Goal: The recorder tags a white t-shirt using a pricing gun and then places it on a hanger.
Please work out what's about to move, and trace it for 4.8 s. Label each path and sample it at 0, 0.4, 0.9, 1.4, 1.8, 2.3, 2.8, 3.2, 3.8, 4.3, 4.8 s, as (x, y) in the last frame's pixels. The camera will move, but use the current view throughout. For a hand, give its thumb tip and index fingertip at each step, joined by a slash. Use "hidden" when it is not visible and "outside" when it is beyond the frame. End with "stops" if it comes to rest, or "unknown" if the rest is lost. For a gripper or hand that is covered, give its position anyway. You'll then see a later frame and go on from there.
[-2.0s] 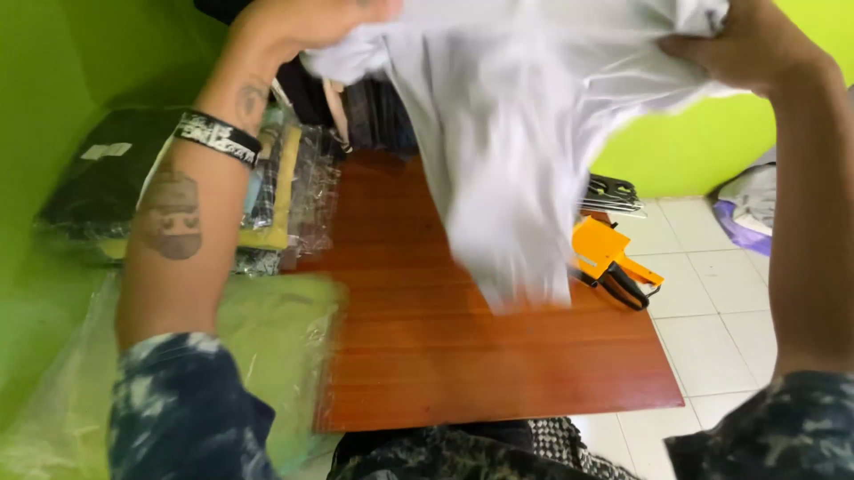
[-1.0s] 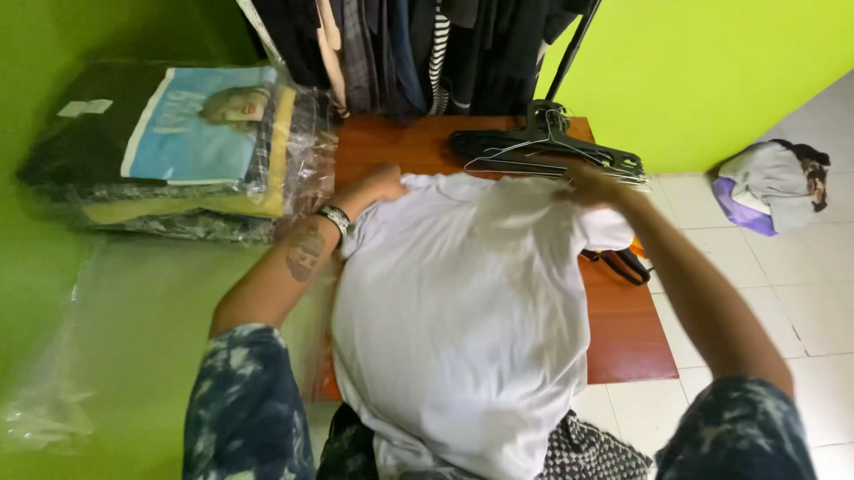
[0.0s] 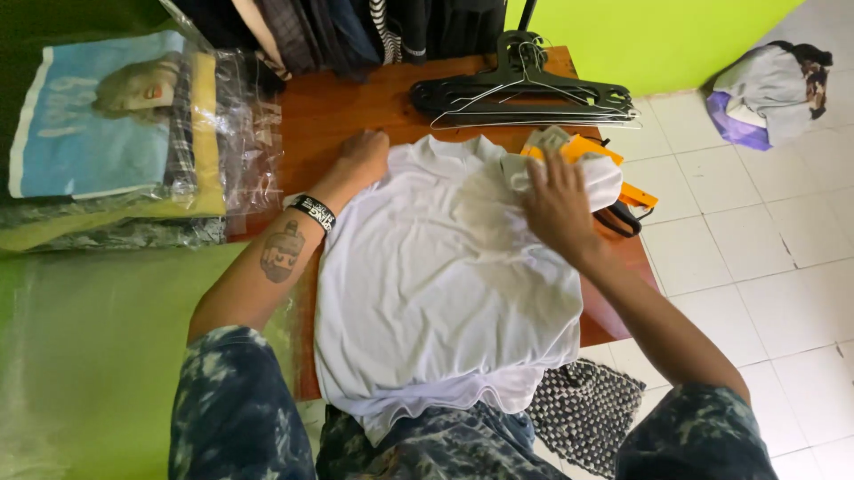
white t-shirt: (447, 277) (442, 274) (437, 289) (439, 292) stops
yellow pricing gun: (594, 167) (594, 167) (594, 167) (552, 163) (554, 168) (524, 128) (474, 55) (441, 36) (386, 0) outside outside
left hand: (378, 158)/(380, 155) (411, 174)/(405, 147) (398, 181)/(405, 169) (434, 170)/(434, 164) (458, 159)/(451, 150) (483, 94)/(538, 154) (402, 38)/(440, 15) (348, 73)/(365, 47) (289, 56)/(307, 29) (260, 52)/(293, 44) (261, 42)/(297, 44)
right hand: (517, 198)/(526, 166) (546, 213)/(557, 208) (517, 229)/(521, 208) (535, 200)/(565, 125) (537, 209)/(546, 123) (539, 174)/(541, 181) (496, 145)/(544, 33) (510, 86)/(531, 16) (491, 110)/(520, 67) (475, 98)/(493, 76) (472, 95)/(486, 70)

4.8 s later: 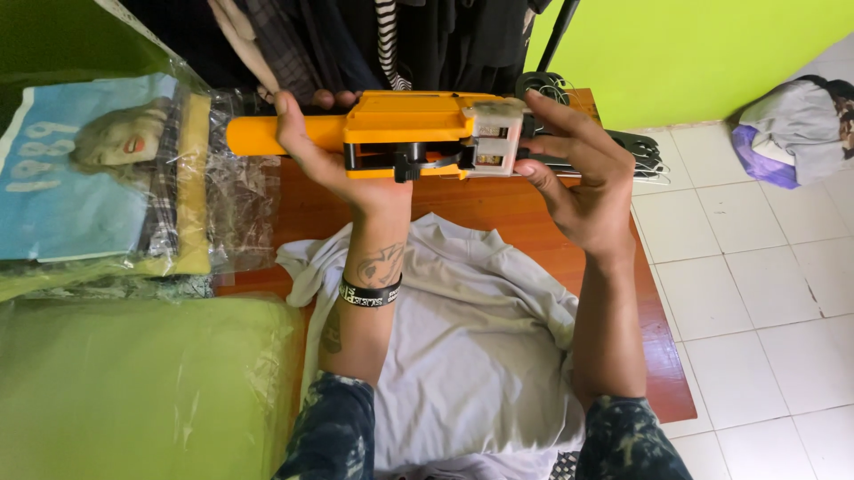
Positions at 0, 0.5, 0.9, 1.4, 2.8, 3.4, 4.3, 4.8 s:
yellow pricing gun: (407, 133) (402, 130) (401, 130) (398, 134) (392, 136) (390, 138) (395, 139) (400, 141)
right hand: (510, 167)/(528, 141) (508, 159)/(526, 137) (505, 158)/(519, 140) (511, 158)/(523, 140) (504, 159)/(519, 142) (502, 162)/(513, 144) (507, 161)/(519, 148) (521, 152)/(522, 156)

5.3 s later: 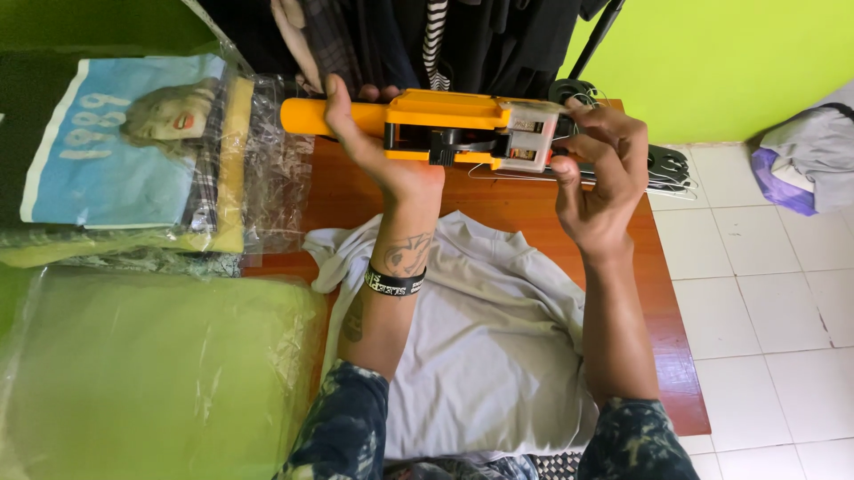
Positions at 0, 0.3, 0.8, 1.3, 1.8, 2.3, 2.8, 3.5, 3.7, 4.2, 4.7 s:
yellow pricing gun: (444, 129) (443, 130) (445, 130) (446, 129) (442, 128) (445, 127) (441, 126) (441, 127) (437, 127) (427, 127) (421, 128)
left hand: (330, 89)/(358, 92) (330, 90)/(360, 92) (331, 91)/(362, 91) (330, 89)/(360, 94) (327, 90)/(357, 94) (329, 88)/(359, 94) (326, 90)/(355, 92) (327, 91)/(359, 94) (327, 93)/(354, 90) (315, 91)/(345, 89) (308, 90)/(327, 79)
right hand: (550, 154)/(563, 142) (553, 149)/(558, 146) (565, 143)/(561, 149) (560, 148)/(558, 143) (556, 146)/(557, 138) (560, 141)/(556, 147) (551, 142)/(552, 141) (556, 140)/(553, 146) (545, 141)/(548, 146) (528, 151)/(543, 141) (524, 154)/(536, 141)

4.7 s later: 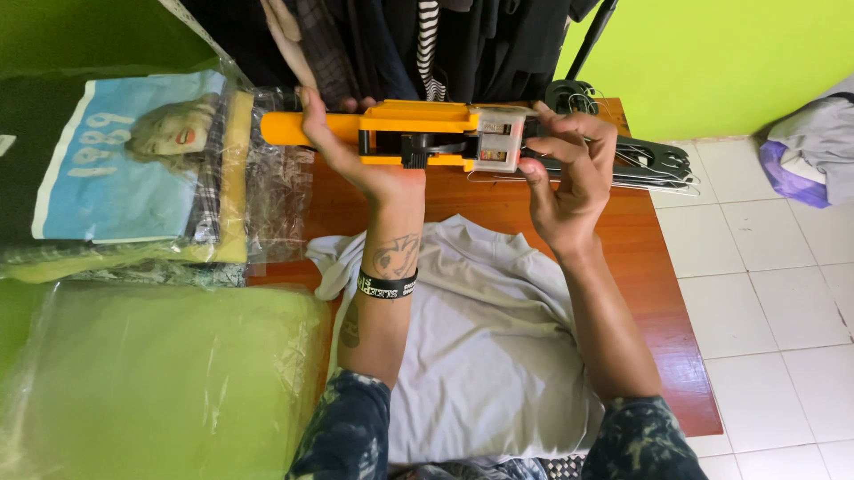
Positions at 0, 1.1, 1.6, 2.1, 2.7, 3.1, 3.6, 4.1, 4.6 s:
yellow pricing gun: (415, 135) (418, 137) (417, 138) (425, 137) stops
left hand: (303, 102)/(322, 90) (309, 106)/(329, 95) (309, 108)/(326, 97) (314, 106)/(346, 104) (317, 103)/(351, 103) (323, 102)/(354, 102) stops
right hand: (517, 158)/(530, 144) (524, 161)/(532, 146) (524, 163)/(532, 148) (535, 165)/(545, 141) (535, 158)/(544, 150) (546, 151)/(545, 150) (543, 153)/(550, 146) (547, 151)/(546, 151) (539, 153)/(546, 147)

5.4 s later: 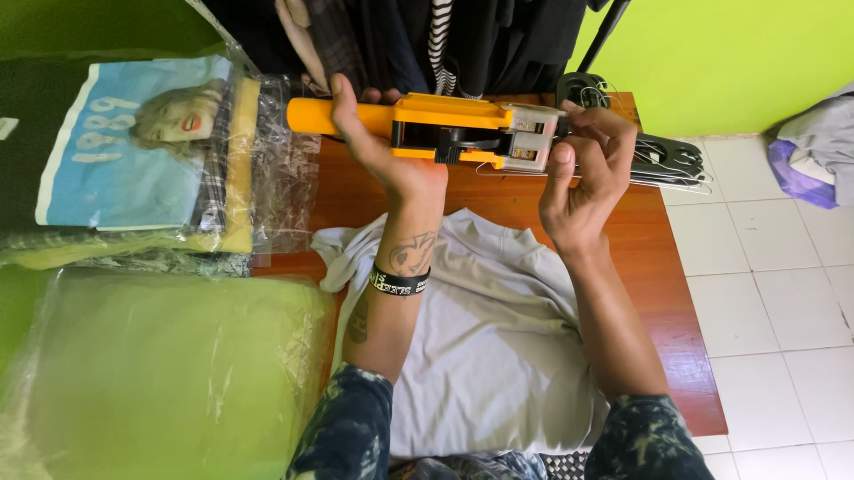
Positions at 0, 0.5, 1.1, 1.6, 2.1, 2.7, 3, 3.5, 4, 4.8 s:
left hand: (336, 89)/(363, 91) (337, 88)/(362, 87) (340, 85)/(366, 86) (332, 88)/(360, 86) (320, 92)/(343, 86) (320, 90)/(336, 78) stops
right hand: (561, 142)/(554, 150) (560, 147)/(561, 143) (566, 140)/(556, 149) (551, 150)/(558, 142) (533, 157)/(545, 140) (547, 170)/(549, 150) stops

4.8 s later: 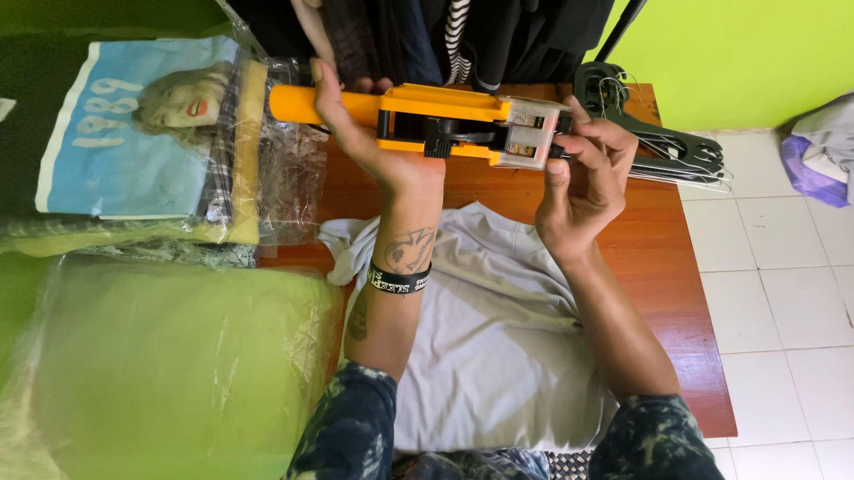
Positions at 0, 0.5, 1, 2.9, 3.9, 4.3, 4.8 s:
white t-shirt: (482, 336) (482, 336) (482, 336) (482, 336) (461, 350) (462, 348) (465, 342)
yellow pricing gun: (439, 120) (437, 121) (439, 121) (445, 173) (419, 230) (428, 243) (428, 245)
left hand: (319, 83)/(339, 65) (320, 86)/(341, 65) (321, 82)/(343, 65) (381, 228)/(397, 135) (390, 284)/(390, 266) (399, 293)/(390, 288) (397, 295)/(385, 294)
right hand: (552, 159)/(557, 139) (552, 160)/(558, 141) (556, 162)/(559, 142) (518, 202)/(547, 142) (491, 282)/(494, 247) (494, 284)/(493, 269) (488, 281)/(489, 263)

